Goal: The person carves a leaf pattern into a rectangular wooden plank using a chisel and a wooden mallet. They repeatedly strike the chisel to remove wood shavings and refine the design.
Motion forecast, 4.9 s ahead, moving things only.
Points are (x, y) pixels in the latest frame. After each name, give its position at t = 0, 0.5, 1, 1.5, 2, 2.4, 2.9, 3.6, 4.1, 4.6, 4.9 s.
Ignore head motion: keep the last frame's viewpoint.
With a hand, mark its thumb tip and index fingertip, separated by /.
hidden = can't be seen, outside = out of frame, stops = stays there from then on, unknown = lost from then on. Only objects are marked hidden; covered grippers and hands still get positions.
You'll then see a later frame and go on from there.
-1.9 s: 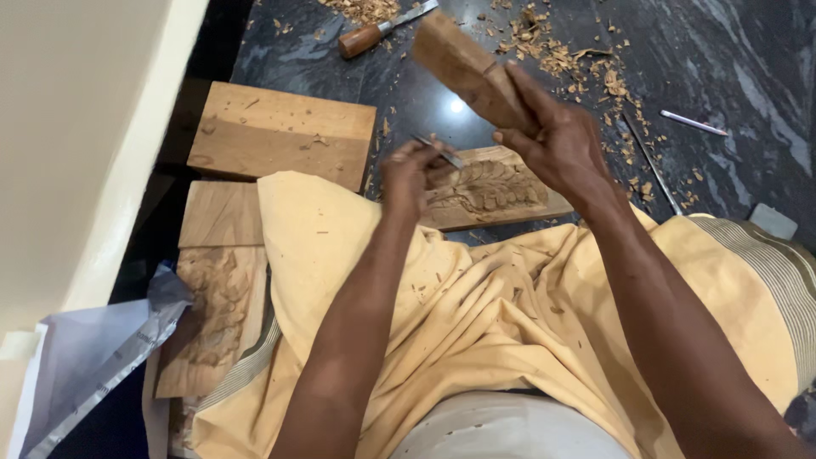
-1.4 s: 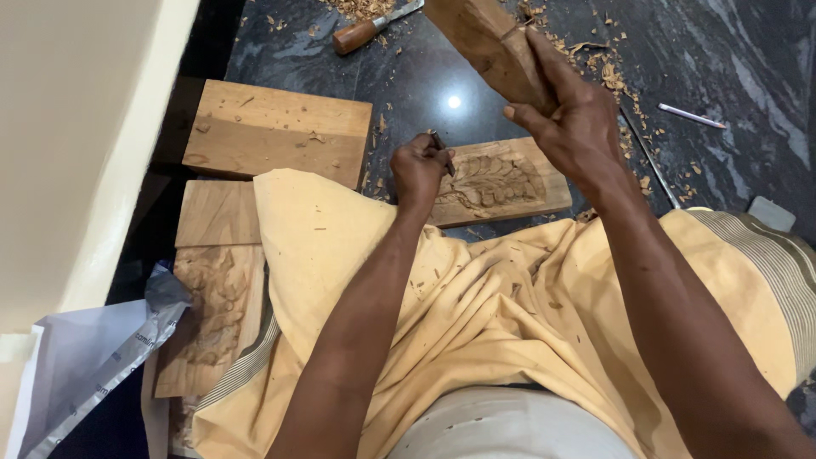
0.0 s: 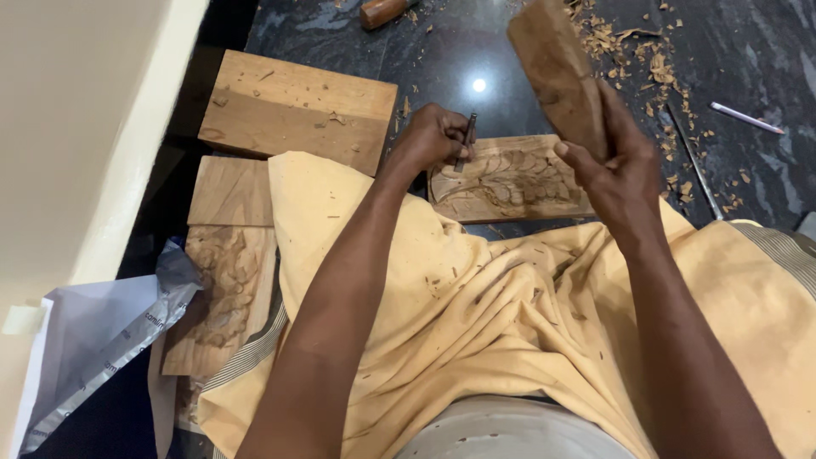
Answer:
wooden mallet: (561, 79) (516, 101) (584, 131) (566, 202) (568, 206) (549, 190) (497, 202) (571, 194) (536, 193) (493, 197) (546, 184)
thin metal chisel: (467, 142) (465, 145) (428, 121) (439, 163) (445, 167) (450, 170) (454, 185) (423, 161) (443, 174) (450, 180) (433, 168)
left hand: (468, 151)/(473, 141) (464, 160)/(469, 145) (433, 120)/(434, 110) (445, 166)/(447, 164) (450, 172)/(456, 169) (454, 175)/(457, 176) (454, 188)/(458, 177) (439, 164)/(447, 164) (449, 182)/(456, 183) (446, 183)/(452, 173) (443, 171)/(453, 169)
right hand: (558, 150)/(601, 83) (538, 160)/(552, 91) (578, 196)/(617, 140) (567, 265)/(598, 208) (565, 270)/(617, 215) (550, 261)/(601, 232) (515, 259)/(554, 202) (562, 260)/(620, 212) (537, 262)/(579, 235) (506, 259)/(549, 204) (540, 247)/(596, 197)

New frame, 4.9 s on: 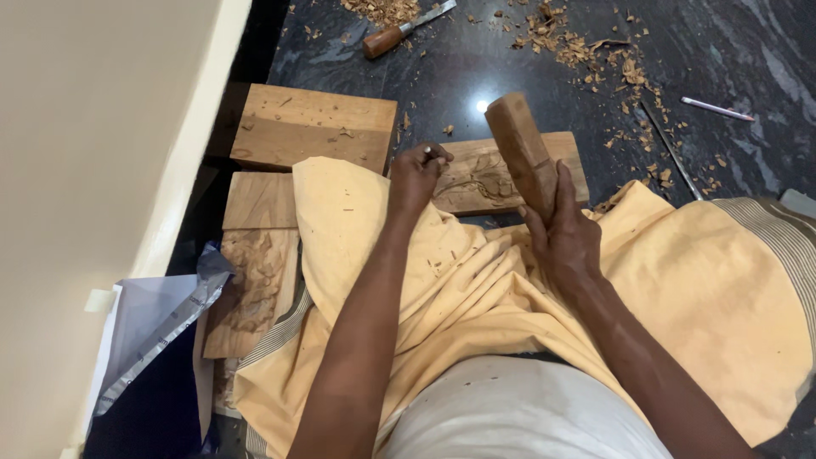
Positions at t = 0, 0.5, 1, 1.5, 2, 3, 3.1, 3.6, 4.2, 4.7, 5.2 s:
wooden mallet: (524, 156) (523, 156) (491, 166) (538, 154) (529, 154) (510, 158) (491, 172) (532, 156) (532, 150) (489, 173) (538, 153)
thin metal chisel: (431, 157) (440, 158) (452, 164) (410, 147) (441, 155) (458, 160) (455, 167) (409, 144) (444, 151) (455, 170) (425, 148)
left hand: (440, 159)/(448, 156) (447, 165)/(452, 162) (452, 168)/(456, 165) (426, 148)/(433, 143) (448, 157)/(453, 156) (456, 163)/(463, 155) (454, 162)/(462, 157) (420, 140)/(426, 135) (454, 155)/(458, 157) (460, 167)/(459, 166) (441, 149)/(448, 143)
right hand: (526, 210)/(567, 161) (525, 213)/(567, 162) (506, 220)/(543, 164) (537, 210)/(582, 162) (531, 210)/(573, 161) (519, 214)/(559, 162) (511, 222)/(534, 168) (534, 211)/(573, 164) (533, 208)/(576, 159) (509, 223)/(531, 169) (537, 209)/(577, 163)

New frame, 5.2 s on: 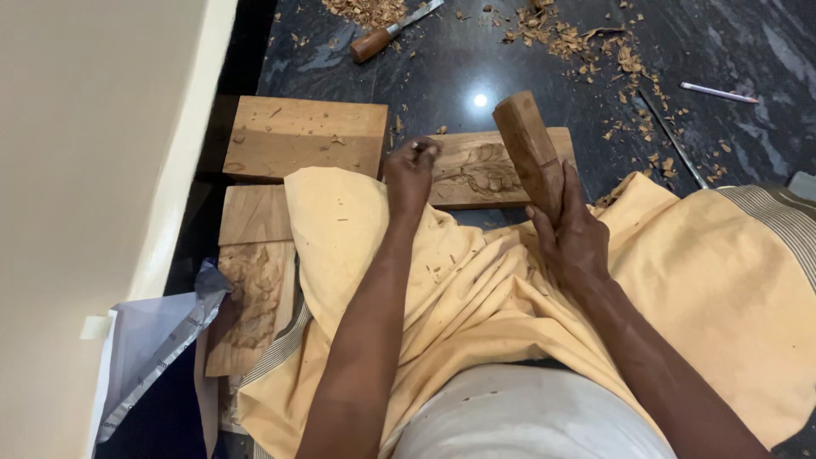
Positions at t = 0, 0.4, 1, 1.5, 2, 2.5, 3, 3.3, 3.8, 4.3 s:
wooden mallet: (530, 153) (526, 153) (486, 173) (530, 159) (511, 162) (519, 161) (535, 154) (525, 153) (518, 162) (519, 160)
thin metal chisel: (416, 152) (437, 155) (452, 169) (435, 151) (465, 163) (448, 154) (446, 152) (466, 160) (402, 141) (431, 148)
left hand: (432, 152)/(439, 146) (449, 155)/(452, 155) (454, 168)/(460, 159) (448, 153)/(453, 152) (464, 165)/(466, 161) (442, 158)/(445, 144) (456, 155)/(461, 155) (458, 161)/(468, 156) (407, 142)/(415, 137) (439, 150)/(444, 149)
right hand: (532, 211)/(571, 162) (530, 212)/(570, 161) (507, 231)/(531, 181) (531, 218)/(571, 168) (522, 222)/(559, 168) (522, 220)/(558, 173) (535, 214)/(575, 165) (529, 215)/(570, 164) (527, 221)/(556, 174) (524, 217)/(560, 168)

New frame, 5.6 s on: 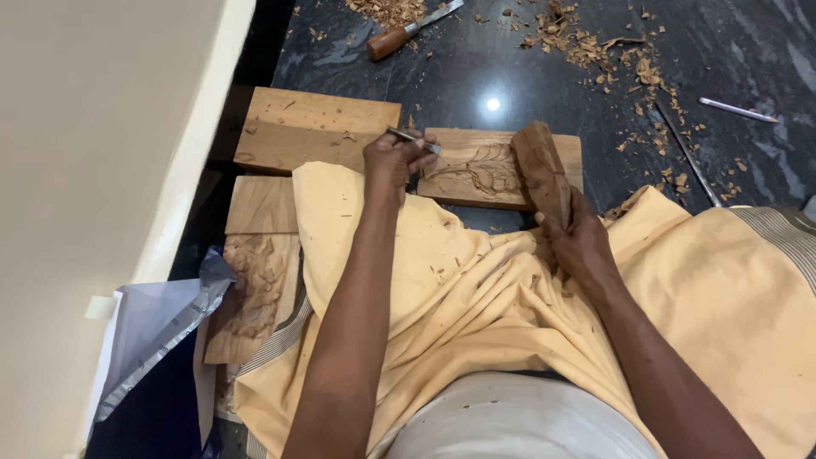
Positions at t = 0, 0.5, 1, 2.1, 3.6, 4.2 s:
wooden mallet: (543, 176) (542, 172) (540, 172) (536, 170) (542, 140) (522, 66)
thin metal chisel: (414, 140) (421, 138) (433, 143) (401, 133) (420, 144) (419, 145)
left hand: (421, 140)/(421, 135) (429, 139)/(428, 133) (440, 148)/(440, 146) (403, 130)/(407, 126) (419, 150)/(424, 149) (421, 150)/(424, 151)
right hand: (541, 215)/(560, 187) (539, 212)/(561, 189) (537, 212)/(558, 193) (530, 213)/(552, 195) (528, 206)/(558, 183) (498, 143)/(534, 102)

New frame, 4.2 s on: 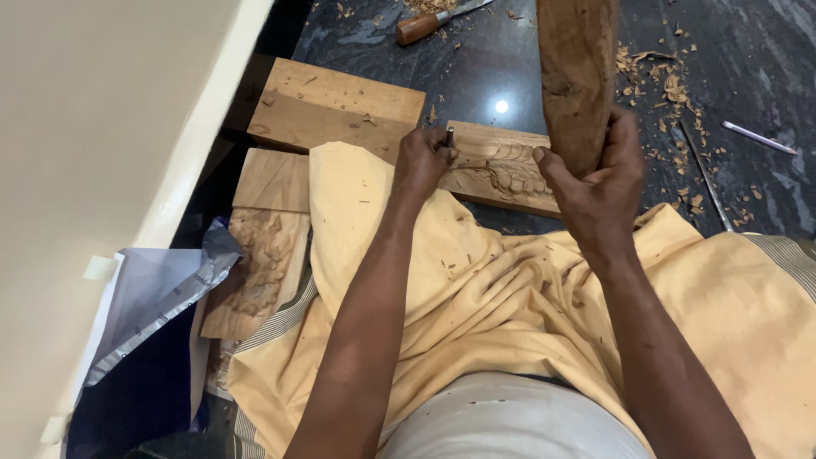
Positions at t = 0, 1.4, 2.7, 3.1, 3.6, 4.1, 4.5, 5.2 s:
wooden mallet: (576, 74) (582, 100) (586, 111) (578, 78) (484, 84) (513, 46) (556, 66) (573, 58)
thin metal chisel: (449, 143) (451, 145) (444, 141) (445, 140) (445, 139) (446, 140) (431, 131) (451, 145)
left hand: (451, 149)/(453, 149) (455, 151)/(456, 150) (447, 150)/(445, 138) (448, 147)/(445, 138) (446, 147)/(444, 132) (448, 153)/(446, 138) (445, 138)/(442, 136) (453, 152)/(454, 143)
right hand: (540, 150)/(583, 112) (570, 180)/(610, 142) (559, 186)/(598, 154) (550, 166)/(593, 129) (516, 147)/(522, 90) (506, 105)/(541, 39) (534, 141)/(586, 80) (546, 123)/(602, 49)

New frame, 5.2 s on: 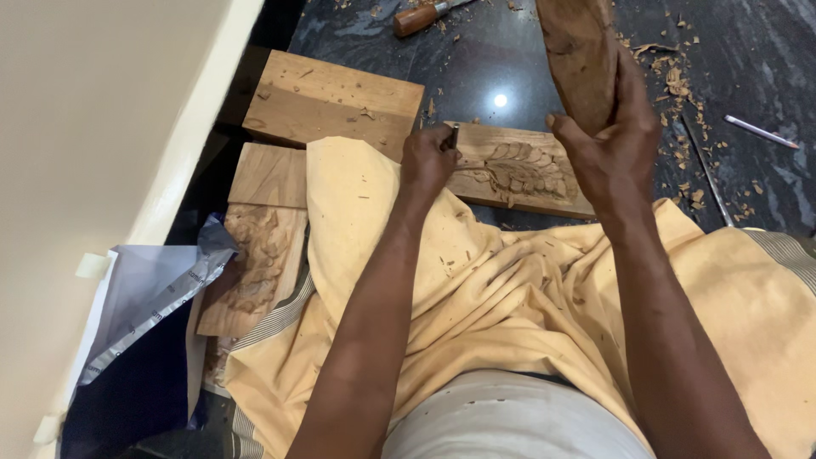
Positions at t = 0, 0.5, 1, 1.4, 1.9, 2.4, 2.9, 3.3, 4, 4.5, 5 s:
wooden mallet: (580, 51) (492, 120) (594, 97) (586, 72) (541, 87) (568, 61) (505, 115) (626, 65) (503, 134) (659, 73) (653, 75)
thin metal chisel: (453, 140) (459, 146) (452, 142) (457, 146) (443, 137) (459, 144) (463, 148) (460, 145) (470, 152) (464, 144) (475, 150)
left hand: (455, 147)/(455, 138) (457, 150)/(455, 143) (459, 146)/(458, 144) (461, 152)/(461, 147) (455, 142)/(456, 139) (465, 151)/(462, 145) (461, 153)/(462, 148) (468, 151)/(468, 148) (471, 155)/(471, 149) (473, 152)/(472, 149) (479, 158)/(476, 153)
right hand: (551, 118)/(610, 42) (527, 175)/(531, 110) (579, 177)/(628, 115) (567, 161)/(630, 90) (548, 167)/(592, 100) (552, 139)/(618, 59) (534, 177)/(548, 112) (603, 148)/(673, 76) (542, 188)/(547, 131) (622, 156)/(701, 90) (607, 146)/(695, 76)

